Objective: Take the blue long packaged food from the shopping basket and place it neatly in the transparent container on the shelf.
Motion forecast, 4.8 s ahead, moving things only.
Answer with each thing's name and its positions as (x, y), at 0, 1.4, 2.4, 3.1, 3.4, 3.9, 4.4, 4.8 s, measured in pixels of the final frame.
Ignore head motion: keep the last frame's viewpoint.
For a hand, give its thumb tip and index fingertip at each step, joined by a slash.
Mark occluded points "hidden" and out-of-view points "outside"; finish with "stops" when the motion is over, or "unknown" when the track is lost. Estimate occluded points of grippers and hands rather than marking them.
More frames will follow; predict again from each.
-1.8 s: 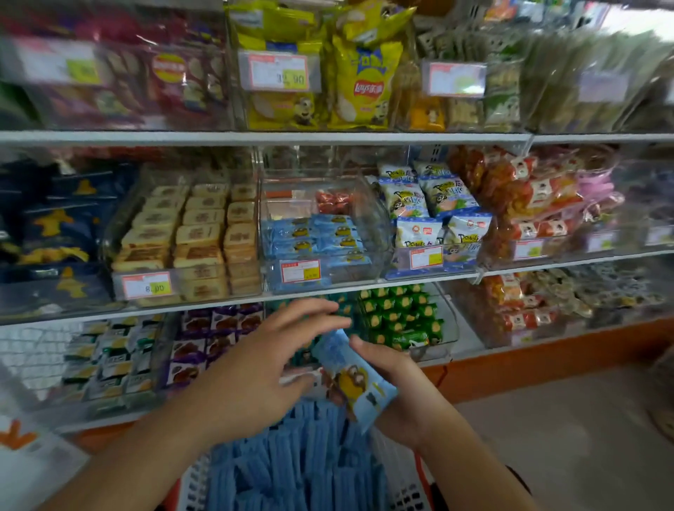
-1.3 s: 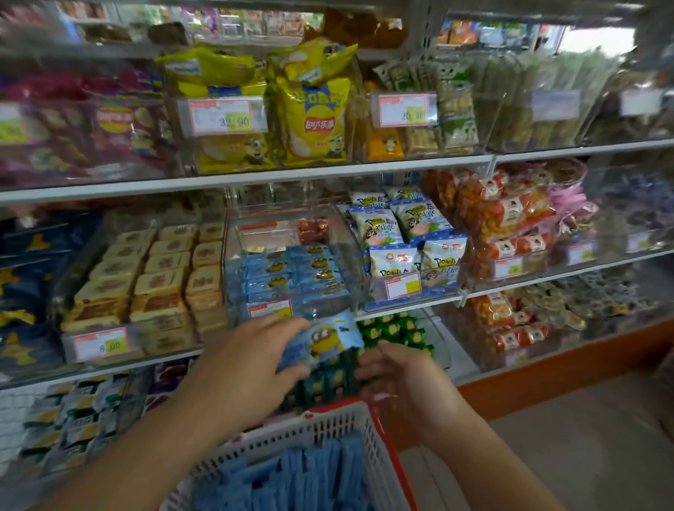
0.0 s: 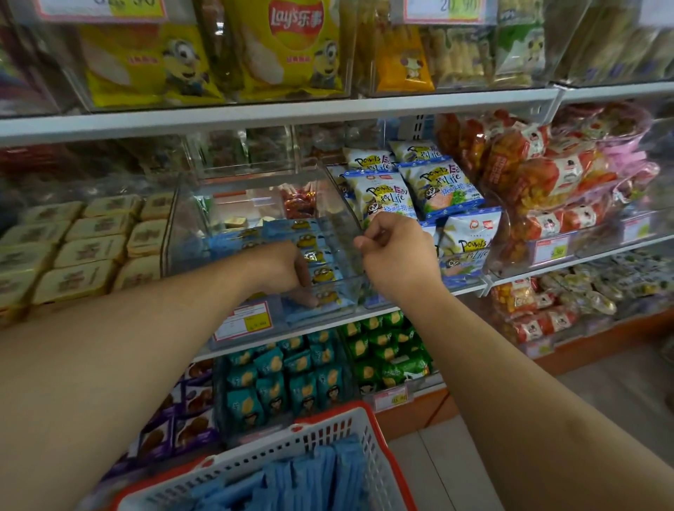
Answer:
blue Minion snack packet: hidden hidden outside outside outside (205, 297) (234, 224) (231, 225)
left hand: (319, 306)/(307, 295) outside outside outside/(196, 506) (169, 449)/(183, 423) (144, 231)/(138, 214) (179, 252)/(156, 188) (187, 265)/(170, 208)
right hand: (361, 235)/(368, 244) outside outside outside/(221, 498) outside/(139, 441) (243, 308)/(243, 267) (253, 231)/(248, 217) (255, 238)/(242, 227)

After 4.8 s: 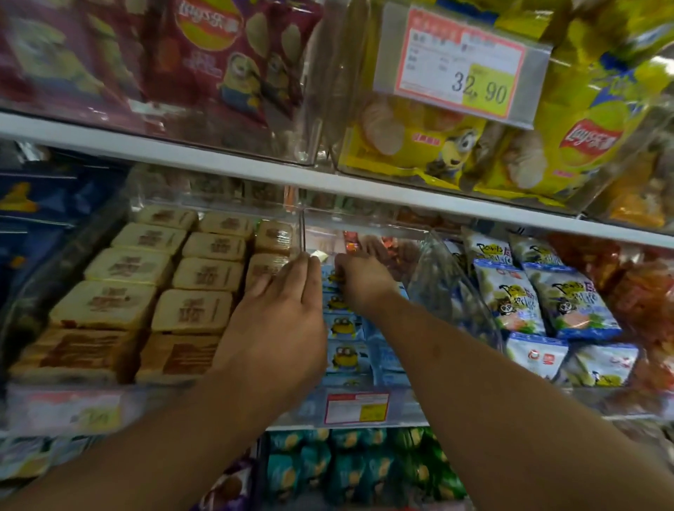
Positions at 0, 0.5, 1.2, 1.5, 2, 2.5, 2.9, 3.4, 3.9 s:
blue Minion snack packet: hidden hidden hidden hidden outside outside outside outside (401, 270)
left hand: (313, 324)/(310, 256) (308, 323)/(309, 261) outside outside outside outside outside outside/(517, 470) (393, 279)/(387, 264)
right hand: (347, 291)/(338, 276) (392, 313)/(386, 289) outside outside outside outside outside (543, 477)/(533, 490) (491, 348)/(516, 359)

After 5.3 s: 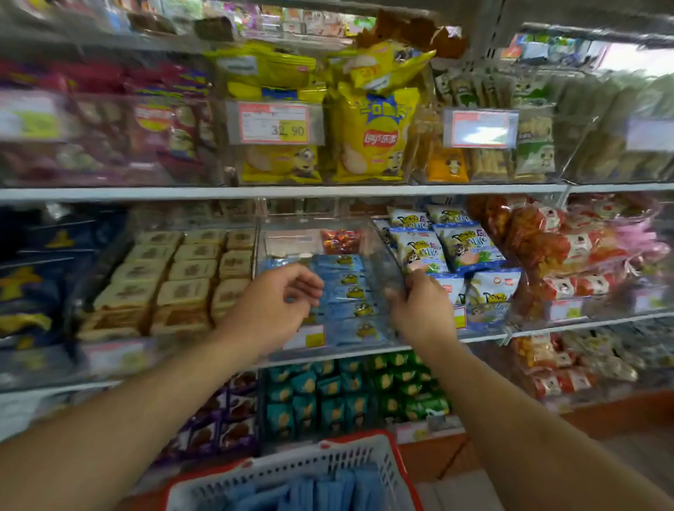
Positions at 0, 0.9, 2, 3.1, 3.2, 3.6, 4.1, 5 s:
blue Minion snack packet: hidden outside (310, 449) (349, 262) (351, 263) (351, 266) (339, 260) (339, 260)
left hand: (299, 304)/(321, 293) outside/(167, 477) (245, 436)/(248, 413) (331, 274)/(339, 261) (333, 273)/(339, 264) (339, 274)/(347, 267) (332, 282)/(353, 271) outside/(199, 467)
right hand: (392, 289)/(406, 289) outside (320, 477)/(317, 433) (407, 295)/(414, 303) (407, 296)/(413, 305) (406, 297)/(413, 306) (407, 293)/(413, 305) outside/(343, 497)

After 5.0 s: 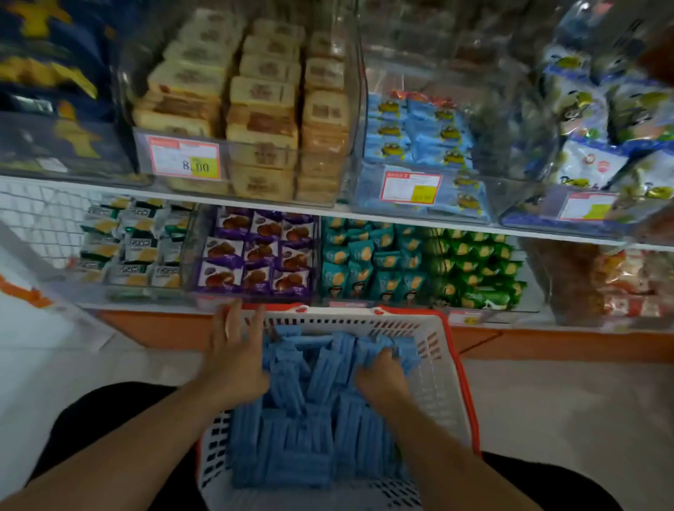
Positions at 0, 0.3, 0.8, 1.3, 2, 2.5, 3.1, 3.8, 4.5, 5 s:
blue Minion snack packet: hidden (367, 349) (401, 345) (541, 334) (539, 155) (388, 99) (378, 109) (390, 116) stops
left hand: (265, 372)/(257, 303) (267, 379)/(258, 303) (311, 325)/(313, 313) (487, 320)/(471, 281) (483, 158)/(455, 137) (380, 146)/(354, 82) (383, 141)/(364, 70) (367, 234)/(363, 164) (265, 387)/(217, 317) (272, 387)/(227, 318)
right hand: (360, 365)/(384, 356) (359, 360)/(387, 353) (410, 360)/(415, 331) (553, 290)/(496, 268) (517, 201)/(532, 145) (409, 116)/(406, 99) (396, 129)/(383, 104) (432, 281)/(420, 263) (314, 368)/(315, 370) (364, 356)/(366, 349)

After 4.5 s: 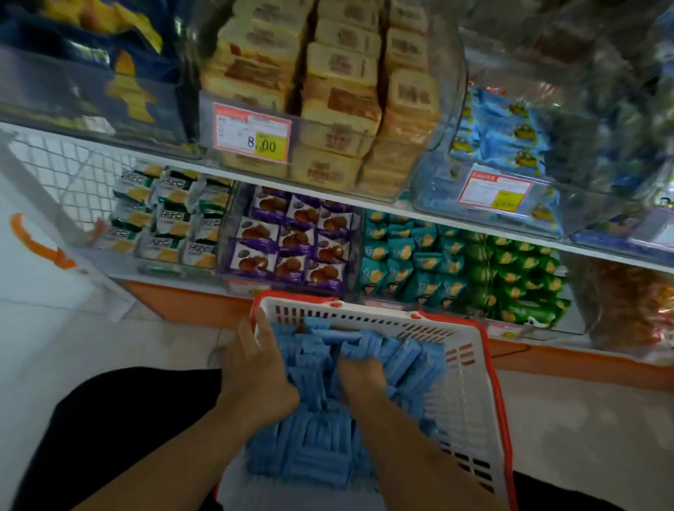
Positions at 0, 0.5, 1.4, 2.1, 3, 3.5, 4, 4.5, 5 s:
blue Minion snack packet: hidden (377, 361) (599, 366) (585, 244) (508, 150) (511, 149) (514, 129) stops
left hand: (294, 382)/(251, 304) (304, 384)/(262, 307) outside outside (533, 160)/(524, 155) (530, 146)/(544, 134) (527, 206)/(571, 194) (287, 366)/(263, 302) (279, 381)/(249, 304)
right hand: (341, 365)/(342, 368) (401, 363)/(401, 355) outside (651, 373)/outside (667, 177)/outside (666, 178)/outside (673, 211)/outside (398, 389)/(402, 369) (353, 358)/(391, 338)

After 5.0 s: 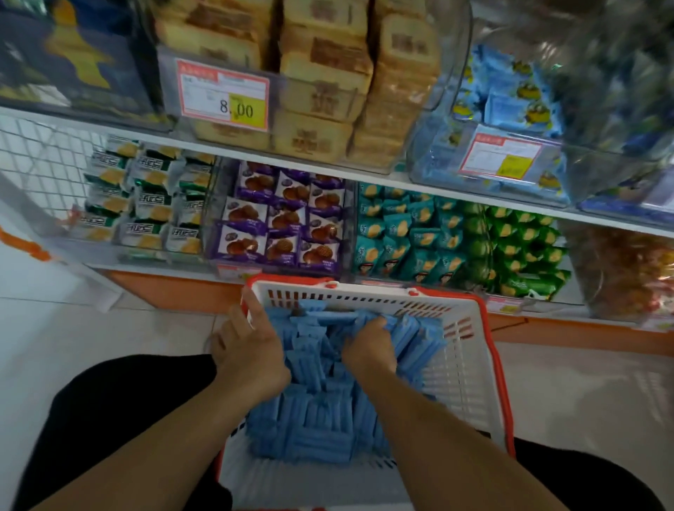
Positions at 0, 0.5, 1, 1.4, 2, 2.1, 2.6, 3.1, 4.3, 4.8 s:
blue Minion snack packet: hidden (427, 356) (668, 465) outside (571, 61) (519, 72) (481, 95) (497, 91) (469, 92) (469, 92)
left hand: (275, 366)/(239, 289) (302, 359)/(254, 284) (609, 406)/outside outside (548, 86)/(559, 43) (497, 88)/(503, 57) (453, 84)/(462, 84) (468, 97)/(475, 92) (265, 353)/(229, 284) (258, 363)/(239, 284)
right hand: (351, 338)/(389, 316) (421, 383)/(426, 345) outside/(565, 411) outside/(668, 398) outside outside outside outside (325, 370)/(329, 374) (317, 357)/(327, 361)

